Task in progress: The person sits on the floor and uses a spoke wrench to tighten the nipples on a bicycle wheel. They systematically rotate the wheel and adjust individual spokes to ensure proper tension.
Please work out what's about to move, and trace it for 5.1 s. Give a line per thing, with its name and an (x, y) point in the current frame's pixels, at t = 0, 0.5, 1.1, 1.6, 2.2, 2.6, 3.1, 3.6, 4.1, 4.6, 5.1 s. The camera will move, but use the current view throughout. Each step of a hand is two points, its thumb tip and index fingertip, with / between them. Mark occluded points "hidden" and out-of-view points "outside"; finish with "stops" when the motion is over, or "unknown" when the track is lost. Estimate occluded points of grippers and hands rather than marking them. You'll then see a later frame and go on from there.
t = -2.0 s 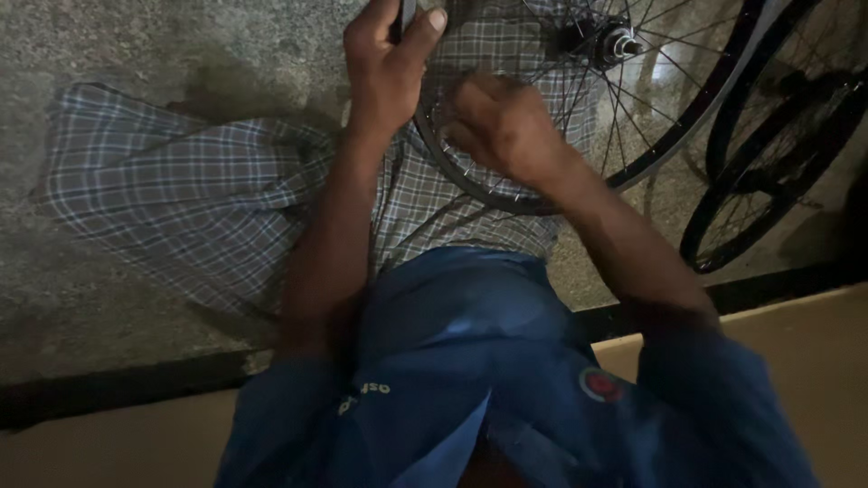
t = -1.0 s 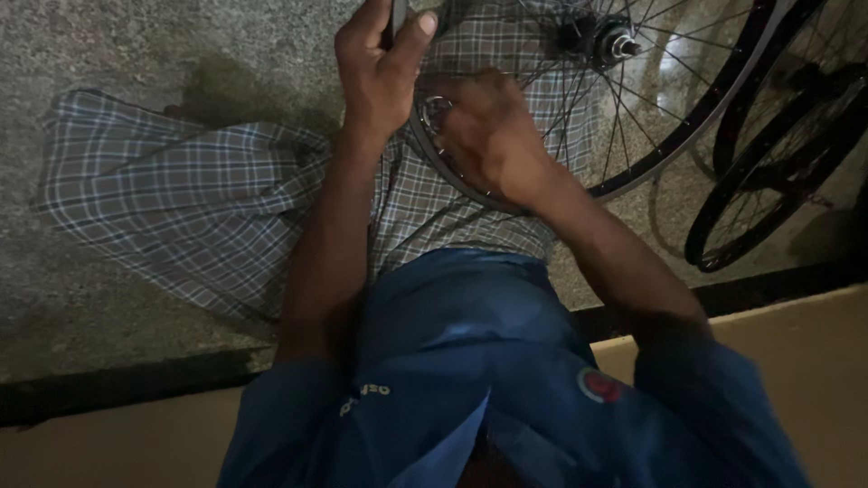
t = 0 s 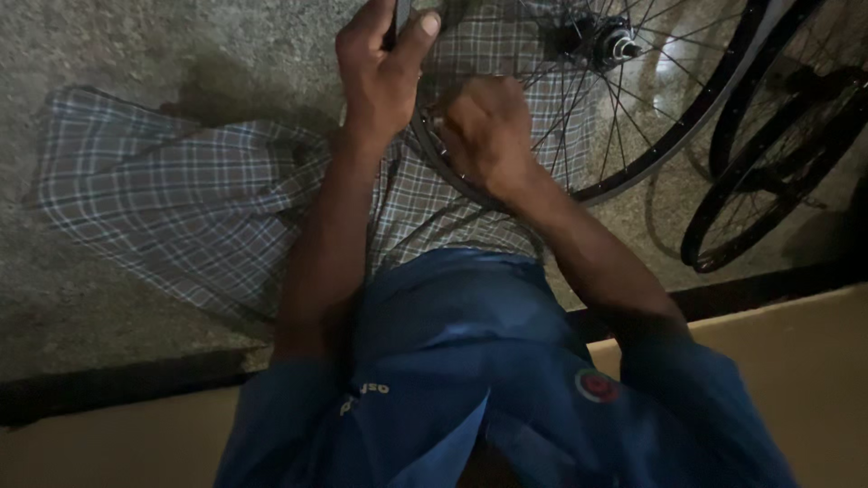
black spoked bicycle wheel: (597, 42) (598, 45) (597, 44) (588, 51) (590, 24) (597, 39) (592, 45) (588, 27) (587, 22) (583, 33) (583, 33)
round metal spoke wrench: (433, 119) (430, 120) (442, 116) (432, 117) (435, 118) (433, 106) (435, 108) (438, 110) (441, 111) (453, 127) (454, 125)
left hand: (430, 24)/outside (429, 17)/outside (436, 17)/(431, 16) (424, 29)/outside (423, 17)/outside (432, 13)/outside (426, 27)/outside (435, 15)/(427, 3) (424, 11)/outside (436, 22)/(421, 35) (441, 28)/(427, 33)
right hand: (439, 125)/(446, 116) (437, 108)/(437, 94) (449, 130)/(431, 87) (446, 140)/(452, 134) (441, 121)/(418, 101) (451, 122)/(436, 105) (438, 120)/(447, 114) (472, 127)/(471, 117) (465, 140)/(452, 126) (453, 139)/(455, 120) (454, 150)/(447, 122)

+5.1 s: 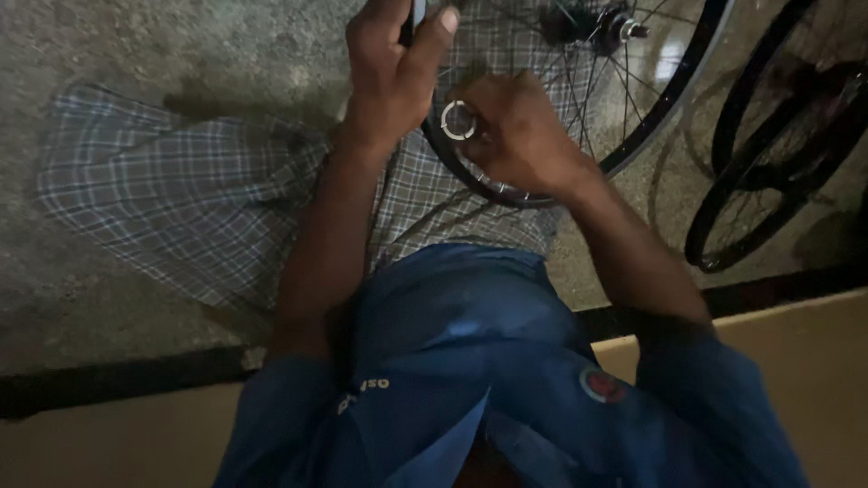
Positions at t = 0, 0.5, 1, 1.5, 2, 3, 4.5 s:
left hand: (447, 20)/(432, 26) (455, 15)/outside (445, 18)/outside (434, 7)/(416, 26) (437, 18)/outside (443, 13)/(420, 27) (441, 19)/(430, 20)
right hand: (458, 145)/(451, 118) (459, 116)/(466, 98) (467, 147)/(475, 145) (451, 111)/(450, 97) (451, 131)/(449, 125) (463, 140)/(448, 112) (465, 146)/(446, 118)

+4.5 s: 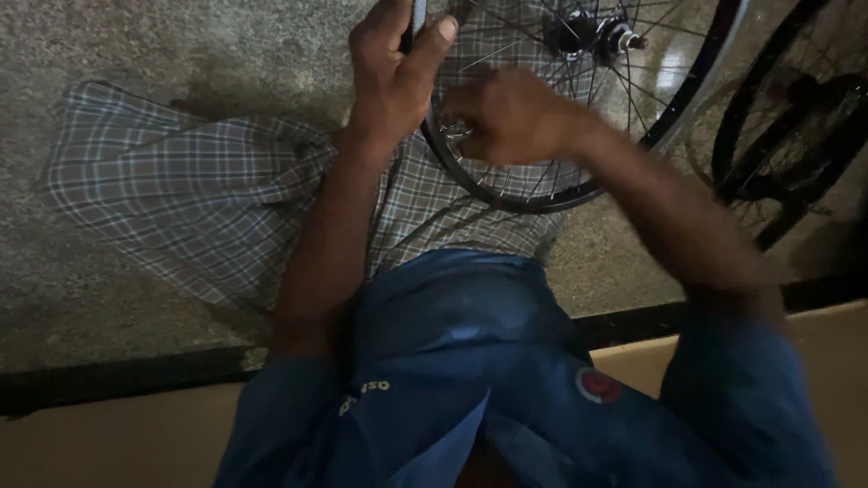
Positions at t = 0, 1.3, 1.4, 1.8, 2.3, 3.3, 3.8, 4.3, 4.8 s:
black spoked bicycle wheel: (591, 34) (594, 30) (593, 34) (599, 36) (604, 39) (605, 46) (598, 56) (597, 58) (603, 54)
round metal spoke wrench: (457, 131) (480, 92) (473, 93) (457, 98) (438, 103) (436, 107) (441, 116) (437, 120) (443, 114)
left hand: (447, 22)/(436, 23) (439, 23)/(432, 28) (430, 32)/outside (424, 22)/outside (430, 17)/(423, 6) (427, 22)/(420, 7) (430, 25)/outside (430, 30)/(428, 14) (436, 22)/outside
right hand: (468, 148)/(450, 120) (472, 95)/(483, 75) (474, 88)/(471, 75) (442, 110)/(439, 103) (463, 125)/(440, 91) (452, 140)/(445, 118) (451, 137)/(446, 120) (453, 133)/(454, 120) (456, 137)/(444, 104)

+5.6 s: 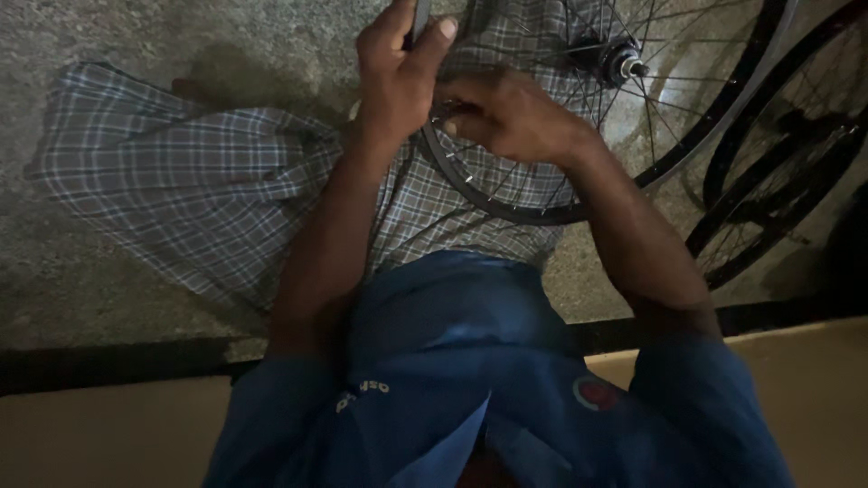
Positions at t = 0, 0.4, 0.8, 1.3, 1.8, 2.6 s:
black spoked bicycle wheel: (608, 60) (608, 59) (610, 62) (610, 60) (594, 46) (595, 53)
left hand: (448, 20)/outside (446, 23)/outside (433, 32)/outside (436, 22)/outside (396, 3)/outside (414, 5)/outside
right hand: (451, 131)/(445, 104) (450, 119)/(452, 114) (453, 113)/(448, 101) (469, 152)/(451, 118) (470, 118)/(464, 109) (450, 139)/(456, 123)

